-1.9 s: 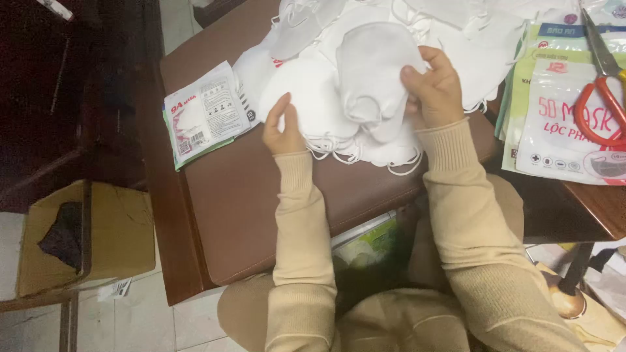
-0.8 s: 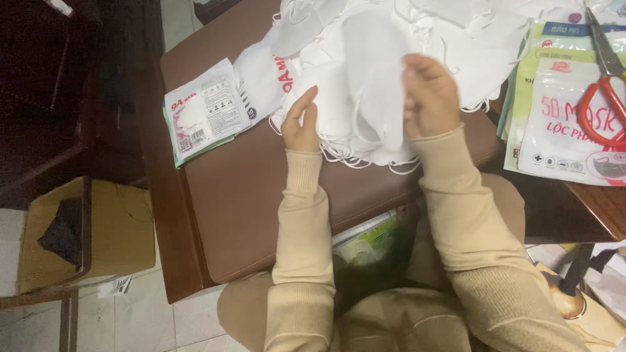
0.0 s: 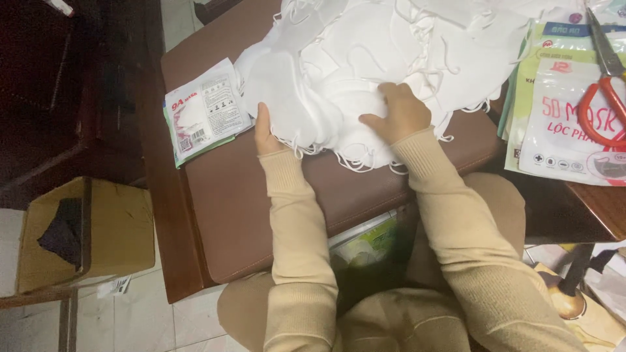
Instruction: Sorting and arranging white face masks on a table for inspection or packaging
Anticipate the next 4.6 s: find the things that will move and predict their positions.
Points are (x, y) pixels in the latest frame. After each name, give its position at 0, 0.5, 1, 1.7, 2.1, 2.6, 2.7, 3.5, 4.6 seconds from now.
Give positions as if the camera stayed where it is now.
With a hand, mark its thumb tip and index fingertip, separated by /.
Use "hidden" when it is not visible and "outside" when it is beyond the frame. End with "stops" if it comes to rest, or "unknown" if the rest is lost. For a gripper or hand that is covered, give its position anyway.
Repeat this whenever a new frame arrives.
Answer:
stack of white face masks: (291, 100) (298, 99) (336, 118) (294, 103) (302, 102) (318, 110) (318, 110) (334, 118) (304, 101)
white face mask: (360, 106) (385, 81) (341, 110) hidden hidden hidden hidden hidden hidden
white face mask: hidden hidden hidden (356, 105) (398, 71) (364, 88) (361, 90) (336, 102) hidden
left hand: (260, 98)/(271, 87) (272, 102)/(270, 89) (311, 95)/(317, 96) (270, 96)/(275, 95) (282, 102)/(278, 96) (305, 99)/(304, 87) (301, 101)/(310, 92) (319, 106)/(308, 93) (284, 104)/(276, 95)
right hand: (365, 117)/(381, 89) (421, 64)/(420, 65) (365, 92)/(371, 84) (367, 112)/(378, 100) (412, 62)/(428, 57) (381, 79)/(392, 73) (378, 81)/(389, 77) (360, 95)/(373, 66) (429, 60)/(429, 42)

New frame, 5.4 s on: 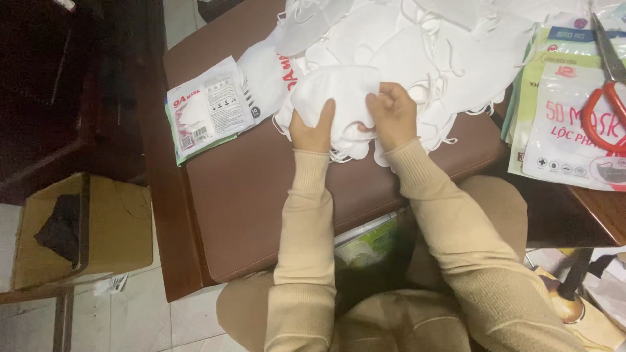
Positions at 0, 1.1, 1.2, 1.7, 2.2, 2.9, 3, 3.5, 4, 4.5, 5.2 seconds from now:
stack of white face masks: (335, 115) (323, 109) (331, 114) (330, 107) (333, 117) (283, 98) (283, 98) (303, 98) (315, 101) (308, 101) (325, 109)
white face mask: hidden (355, 86) (331, 99) hidden hidden hidden hidden hidden hidden hidden hidden
white face mask: hidden hidden hidden (400, 73) (350, 90) hidden hidden hidden hidden hidden hidden
white face mask: hidden hidden hidden hidden hidden hidden hidden (378, 75) (377, 77) (375, 85) (329, 99)
left hand: (337, 100)/(315, 91) (313, 97)/(314, 91) (323, 99)/(320, 95) (319, 103)/(312, 94) (307, 94)/(310, 90) (263, 98)/(270, 92) (265, 96)/(269, 91) (282, 95)/(280, 96) (294, 104)/(291, 98) (291, 95)/(281, 99) (315, 97)/(303, 94)
right hand: (369, 96)/(372, 88) (380, 92)/(388, 78) (352, 109)/(359, 94) (417, 81)/(423, 66) (378, 89)/(387, 84) (345, 121)/(362, 97) (350, 118)/(360, 102) (392, 83)/(416, 71) (405, 75)/(410, 75) (387, 91)/(388, 85) (354, 102)/(356, 92)

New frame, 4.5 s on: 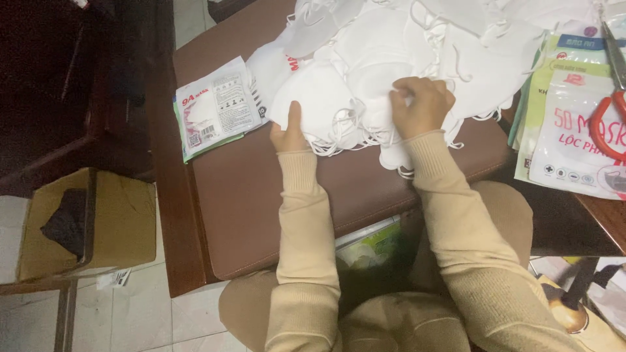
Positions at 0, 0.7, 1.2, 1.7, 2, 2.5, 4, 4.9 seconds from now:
stack of white face masks: (315, 103) (332, 111) (298, 100) (320, 102) (325, 116) (335, 116) (337, 115) (326, 106)
white face mask: (381, 88) (336, 101) hidden hidden hidden hidden hidden hidden
white face mask: hidden hidden (374, 91) (412, 56) (357, 81) (357, 84) (353, 98) hidden
left hand: (298, 96)/(288, 100) (322, 99)/(310, 95) (273, 101)/(276, 100) (305, 105)/(284, 90) (317, 110)/(317, 103) (303, 98)/(312, 96) (309, 104)/(306, 103) (309, 109)/(298, 96)
right hand: (393, 95)/(395, 89) (360, 105)/(363, 95) (389, 113)/(406, 88) (427, 72)/(437, 70) (384, 95)/(398, 75) (391, 93)/(387, 88) (380, 94)/(399, 68) (392, 109)/(408, 84)

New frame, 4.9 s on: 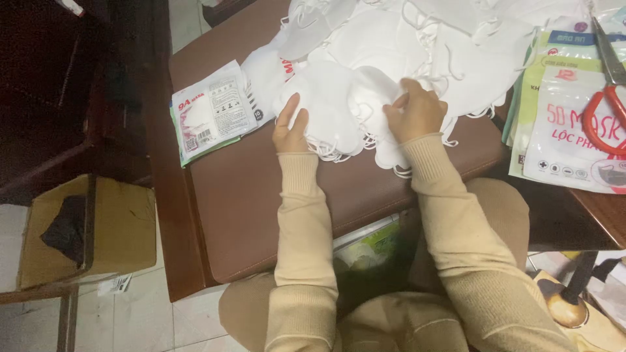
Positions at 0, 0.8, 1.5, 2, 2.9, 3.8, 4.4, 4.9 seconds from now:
stack of white face masks: (321, 108) (331, 114) (331, 111) (336, 119) (328, 111) (335, 113) (333, 121) (331, 111)
white face mask: (377, 98) (336, 105) hidden hidden hidden hidden hidden hidden
white face mask: hidden hidden (382, 80) (340, 98) hidden hidden hidden hidden
white face mask: hidden hidden hidden hidden (387, 72) (334, 105) hidden hidden
white face mask: hidden hidden hidden hidden hidden (389, 49) (328, 92) (329, 101)
left hand: (305, 110)/(293, 98) (320, 109)/(316, 99) (319, 110)/(315, 98) (324, 104)/(326, 112) (314, 112)/(313, 99) (319, 107)/(281, 86) (296, 89)/(303, 86) (311, 108)/(267, 91)
right hand: (387, 109)/(402, 84) (370, 94)/(376, 91) (396, 69)/(401, 67) (366, 86)/(377, 80) (419, 53)/(420, 54) (388, 91)/(406, 50) (358, 111)/(352, 106) (418, 76)/(414, 44)

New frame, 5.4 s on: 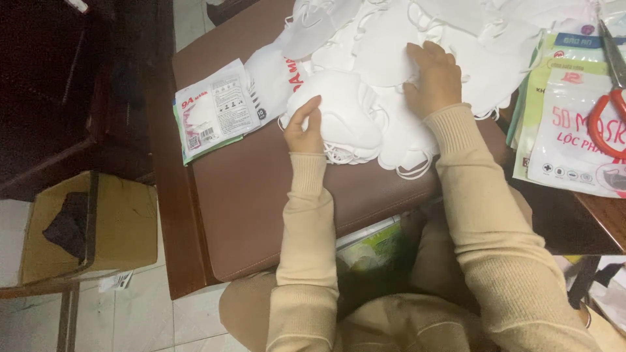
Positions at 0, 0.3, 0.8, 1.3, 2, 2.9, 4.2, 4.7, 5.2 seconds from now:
stack of white face masks: (333, 112) (333, 113) (337, 125) (285, 102) (284, 105) (329, 110) (340, 115) (341, 120) (318, 112)
white face mask: (384, 54) (384, 53) (351, 98) hidden hidden hidden hidden hidden hidden
small bunch of white face masks: hidden hidden hidden (339, 112) (343, 105) (407, 60) (403, 62) (419, 55) (419, 55)
white face mask: hidden hidden hidden hidden hidden hidden (405, 55) (346, 87) (318, 107)
left hand: (317, 110)/(317, 99) (313, 111)/(314, 99) (299, 102)/(318, 94) (258, 105)/(268, 97) (263, 106)/(268, 96) (304, 106)/(307, 109) (317, 107)/(320, 106) (309, 109)/(315, 104) (300, 117)/(255, 102)
right hand: (409, 86)/(410, 47) (411, 68)/(403, 57) (379, 78)/(379, 77) (339, 116)/(366, 79) (345, 119)/(370, 75) (416, 77)/(445, 50) (427, 71)/(453, 41) (371, 90)/(380, 85) (370, 80)/(379, 67)

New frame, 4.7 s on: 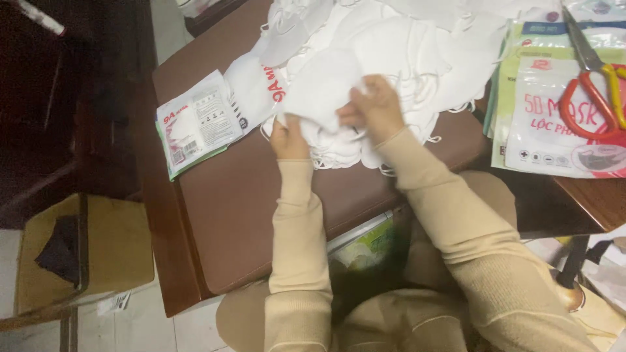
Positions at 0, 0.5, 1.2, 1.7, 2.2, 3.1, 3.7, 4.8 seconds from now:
stack of white face masks: (323, 122) (300, 117) (311, 114) (317, 121) (323, 113) (313, 109) (318, 116) (313, 115)
white face mask: (325, 90) (300, 111) hidden hidden hidden hidden hidden hidden
white face mask: hidden hidden (358, 45) (320, 86) (310, 96) hidden hidden hidden
white face mask: hidden hidden hidden hidden hidden (378, 42) (314, 102) hidden
left hand: (290, 115)/(295, 108) (283, 123)/(235, 111) (292, 110)/(288, 101) (273, 110)/(290, 109) (309, 106)/(300, 96) (296, 111)/(293, 98) (305, 100)/(300, 93) (292, 112)/(291, 103)
right hand: (349, 91)/(358, 85) (347, 81)/(355, 68) (369, 51)/(372, 41) (336, 87)/(338, 72) (327, 107)/(327, 97) (387, 48)/(391, 36) (329, 111)/(334, 116) (392, 54)/(401, 46)

